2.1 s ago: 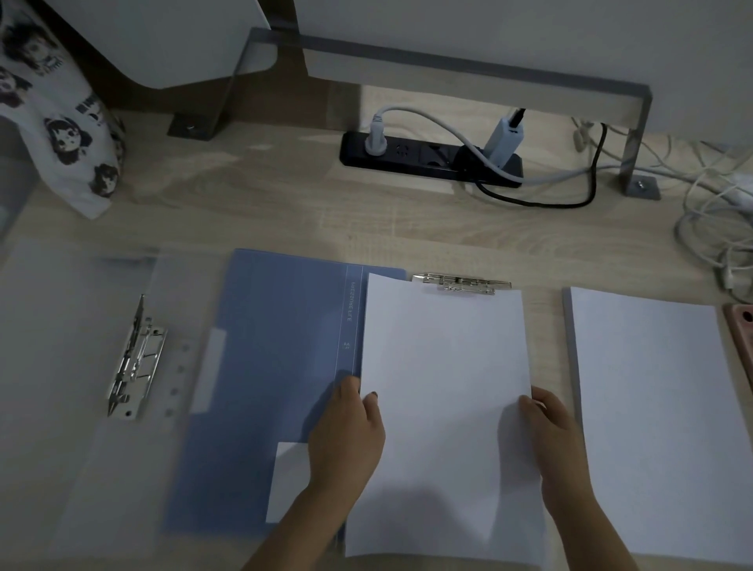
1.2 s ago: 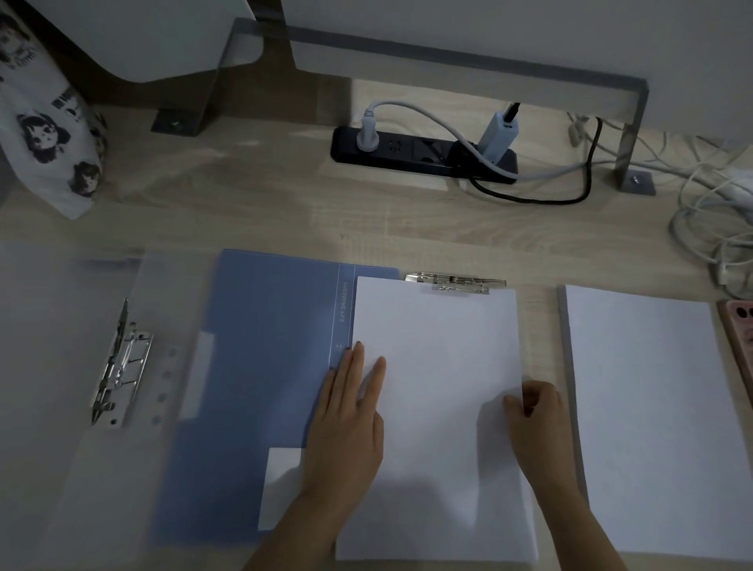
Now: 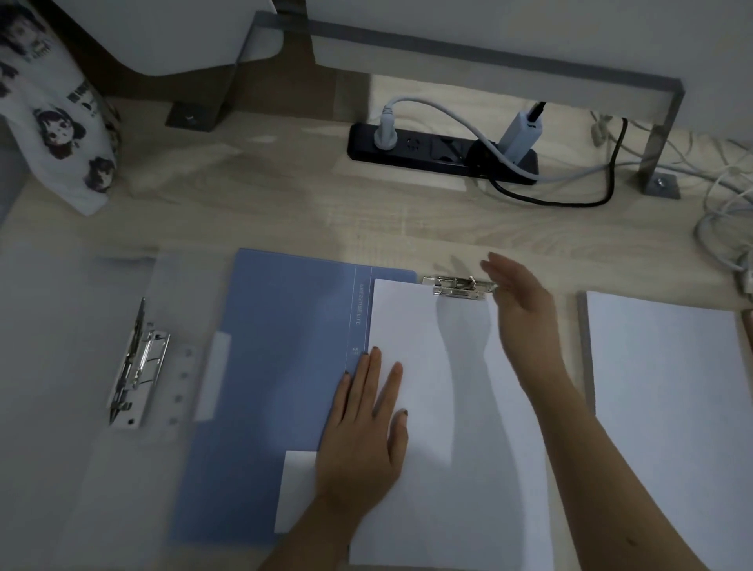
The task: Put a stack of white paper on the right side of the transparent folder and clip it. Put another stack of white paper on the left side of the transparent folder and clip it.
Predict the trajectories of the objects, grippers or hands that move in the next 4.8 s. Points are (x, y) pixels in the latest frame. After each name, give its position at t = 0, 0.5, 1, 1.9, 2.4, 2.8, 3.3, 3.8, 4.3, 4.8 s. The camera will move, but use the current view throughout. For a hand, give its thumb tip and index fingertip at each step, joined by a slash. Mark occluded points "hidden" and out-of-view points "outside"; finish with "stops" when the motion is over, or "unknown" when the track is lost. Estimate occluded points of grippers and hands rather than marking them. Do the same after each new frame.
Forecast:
stack of white paper: (680, 427) (680, 427) (680, 427) (706, 436) (729, 443) (748, 446) (738, 443) (730, 441) (715, 437) (718, 438)
left hand: (402, 410)/(391, 365) (404, 414)/(392, 368) (402, 409)/(392, 361) (610, 424)/(613, 426) (633, 418)/(654, 422) (660, 433)/(677, 423) (653, 432)/(662, 417) (644, 432)/(651, 417) (670, 438)/(613, 395) (706, 462)/(609, 385)
right hand: (502, 294)/(485, 256) (452, 309)/(431, 264) (429, 295)/(432, 270) (636, 440)/(628, 412) (642, 438)/(638, 407) (670, 445)/(655, 414) (658, 437)/(644, 413) (653, 437)/(637, 413) (657, 437)/(636, 419) (656, 437)/(636, 421)

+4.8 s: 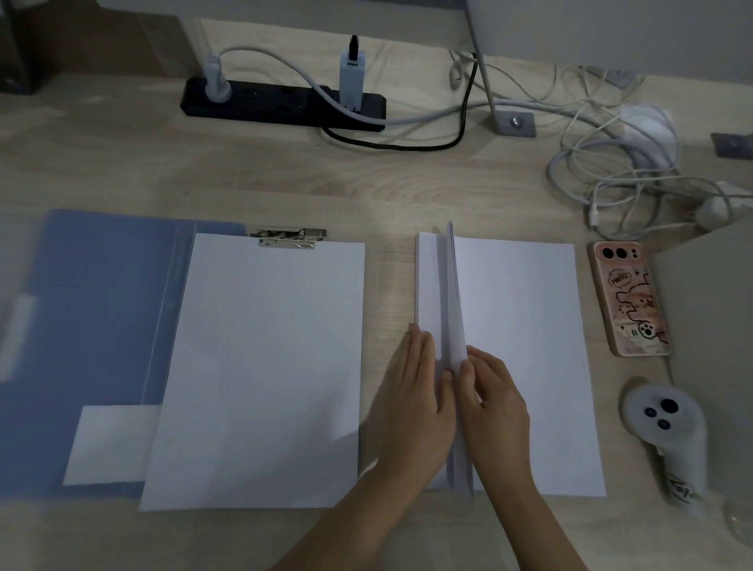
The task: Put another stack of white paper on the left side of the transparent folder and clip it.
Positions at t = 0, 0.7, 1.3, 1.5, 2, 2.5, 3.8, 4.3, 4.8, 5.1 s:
stack of white paper: (520, 363) (521, 364) (508, 363) (510, 362) (281, 321) outside outside outside outside outside
transparent folder with metal clips: (125, 359) (125, 359) (125, 359) (125, 359) (125, 359) outside (110, 364) (121, 360) stops
left hand: (457, 378)/(423, 321) (459, 390)/(430, 331) (445, 341)/(445, 353) (440, 342)/(429, 329) (214, 301)/(237, 295) outside outside outside outside outside
right hand: (463, 367)/(459, 356) (462, 367)/(459, 354) (468, 363)/(456, 348) (464, 369)/(460, 348) (397, 357)/(385, 329) (123, 368)/(107, 348) (99, 382)/(98, 367) (104, 377)/(107, 361) (75, 380)/(88, 362) (97, 379)/(109, 359)

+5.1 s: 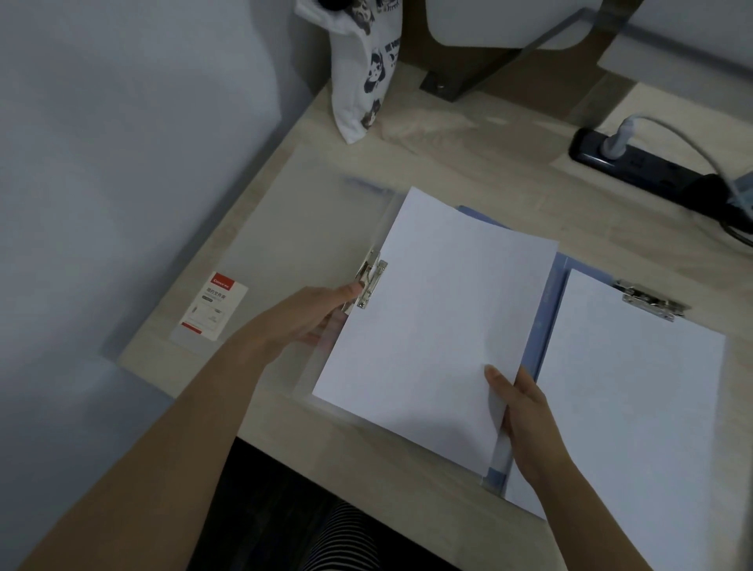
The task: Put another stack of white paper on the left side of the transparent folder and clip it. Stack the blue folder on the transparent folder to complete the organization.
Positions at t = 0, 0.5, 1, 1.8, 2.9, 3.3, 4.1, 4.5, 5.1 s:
stack of white paper: (442, 325) (443, 327) (441, 327) (443, 320) (625, 426) (553, 378) (570, 380) (601, 379) (603, 510)
blue folder: (545, 316) (545, 316) (545, 316) (545, 316) (545, 316) (450, 305) (456, 347) (517, 318) (743, 341)
transparent folder with metal clips: (513, 359) (514, 360) (513, 358) (523, 362) (614, 424) (546, 380) (568, 382) (599, 381) (652, 529)
left hand: (364, 281)/(368, 310) (359, 264)/(363, 303) (354, 298)/(355, 311) (369, 291)/(378, 298) (579, 401)/(534, 389) (502, 350)/(461, 323) (448, 349)/(446, 351) (488, 290)/(485, 298) (617, 271)/(618, 287)
right hand: (488, 367)/(484, 350) (491, 368)/(490, 351) (489, 368)/(485, 353) (478, 376)/(505, 337) (703, 473)/(706, 451) (617, 437)/(614, 419) (598, 431)/(615, 379) (652, 448)/(654, 386) (711, 423)/(669, 409)

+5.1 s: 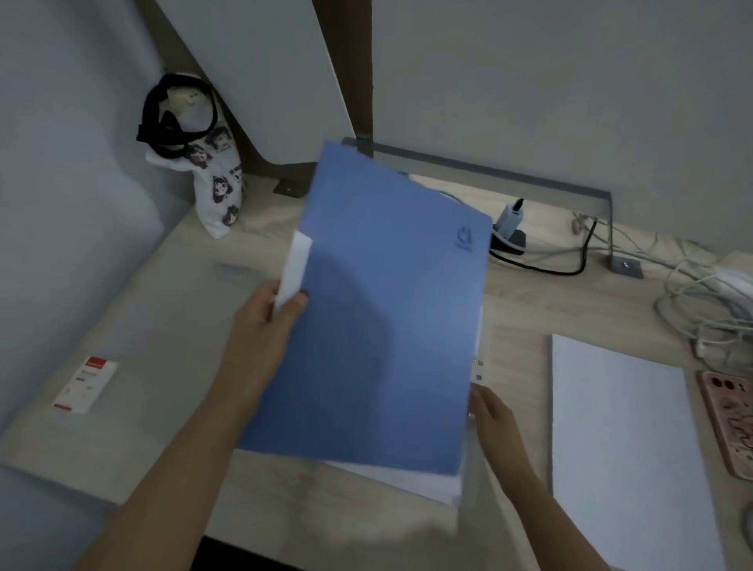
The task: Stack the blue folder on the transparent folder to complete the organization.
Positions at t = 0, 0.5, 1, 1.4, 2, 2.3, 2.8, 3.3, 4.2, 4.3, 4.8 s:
blue folder: (379, 318) (414, 382) (401, 384) (401, 384) (401, 384) (396, 379) (405, 381) (316, 364) (249, 351) stops
transparent folder with metal clips: (447, 485) (491, 425) (317, 382) (317, 382) hidden hidden hidden hidden hidden hidden hidden
transparent folder with metal clips: (177, 353) (177, 353) (177, 353) (201, 362) (385, 354) (526, 422) (583, 465) (482, 424) (431, 403) (433, 402) (397, 375)
left hand: (308, 292)/(311, 301) (352, 378)/(346, 358) (185, 350)/(156, 325) (131, 345)/(100, 360) (292, 334)/(303, 341) (434, 404)/(432, 360) (490, 433)/(471, 377) (382, 402)/(373, 362) (366, 392)/(364, 362) (382, 396)/(375, 360) (358, 312)/(382, 309)
right hand: (468, 389)/(452, 389) (472, 407)/(481, 401) (295, 365)/(297, 346) (246, 367)/(244, 367) (441, 369)/(441, 345) (604, 459)/(597, 432) (668, 499)/(656, 468) (552, 449)/(553, 422) (498, 424)/(511, 414) (499, 420)/(503, 419) (419, 337)/(396, 327)

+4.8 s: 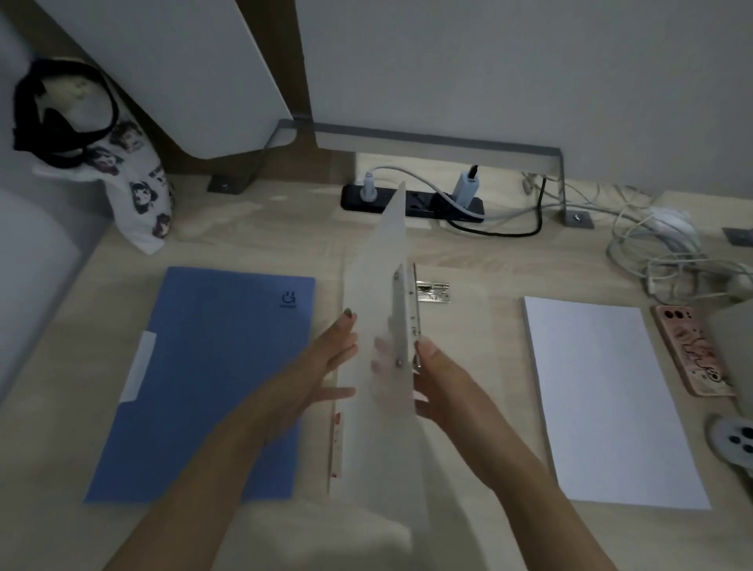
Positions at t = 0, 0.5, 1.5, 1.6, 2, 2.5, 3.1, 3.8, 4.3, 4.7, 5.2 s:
transparent folder with metal clips: (394, 377) (327, 381) (340, 387) (340, 387) (345, 386) (346, 386) (346, 386) (345, 380) stops
left hand: (345, 323)/(362, 307) (206, 342)/(245, 319) (175, 387)/(198, 388) (175, 388)/(196, 387) (184, 392)/(199, 392) (185, 367)/(201, 385) (206, 293)/(197, 331) (381, 352)/(374, 332) (388, 338)/(376, 321) (392, 343)/(373, 315) (393, 343)/(376, 314)
right hand: (414, 336)/(384, 327) (322, 407)/(334, 358) (360, 418)/(378, 357) (360, 417)/(378, 356) (363, 420)/(383, 356) (363, 420)/(383, 358) (368, 430)/(382, 363) (374, 387)/(390, 351) (413, 301)/(417, 276) (419, 300)/(414, 282) (464, 267)/(460, 269)

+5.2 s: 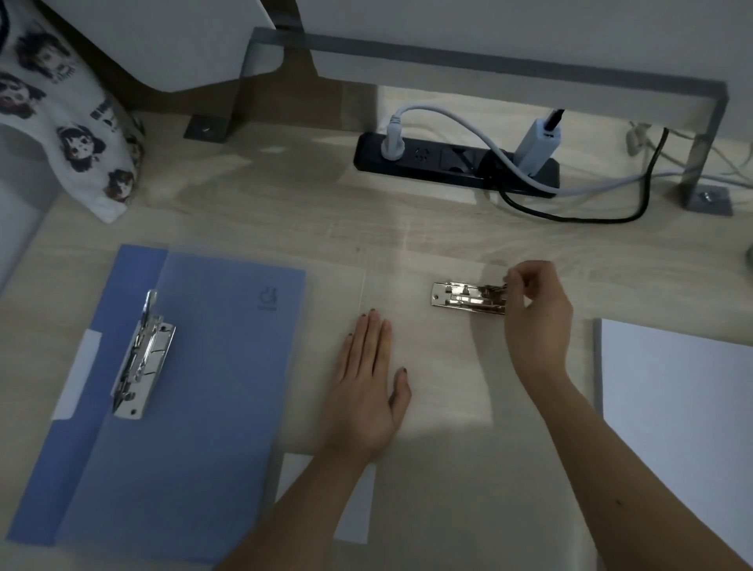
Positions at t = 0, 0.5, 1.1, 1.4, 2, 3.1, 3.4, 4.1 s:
stack of white paper: (692, 447) (692, 447) (682, 471) (683, 473) (712, 483) (709, 480) (712, 481) (619, 458)
left hand: (399, 368)/(382, 323) (399, 368)/(380, 321) (625, 478)/(628, 470) (624, 466)/(635, 456) (683, 496)/(680, 451) (629, 476)/(614, 415) (683, 484)/(649, 437) (581, 450)/(605, 429)
right hand: (514, 274)/(508, 274) (612, 372)/(599, 355) (660, 492)/(648, 458) (652, 486)/(647, 456) (686, 484)/(665, 457) (675, 480)/(661, 476) (678, 482)/(655, 488) outside

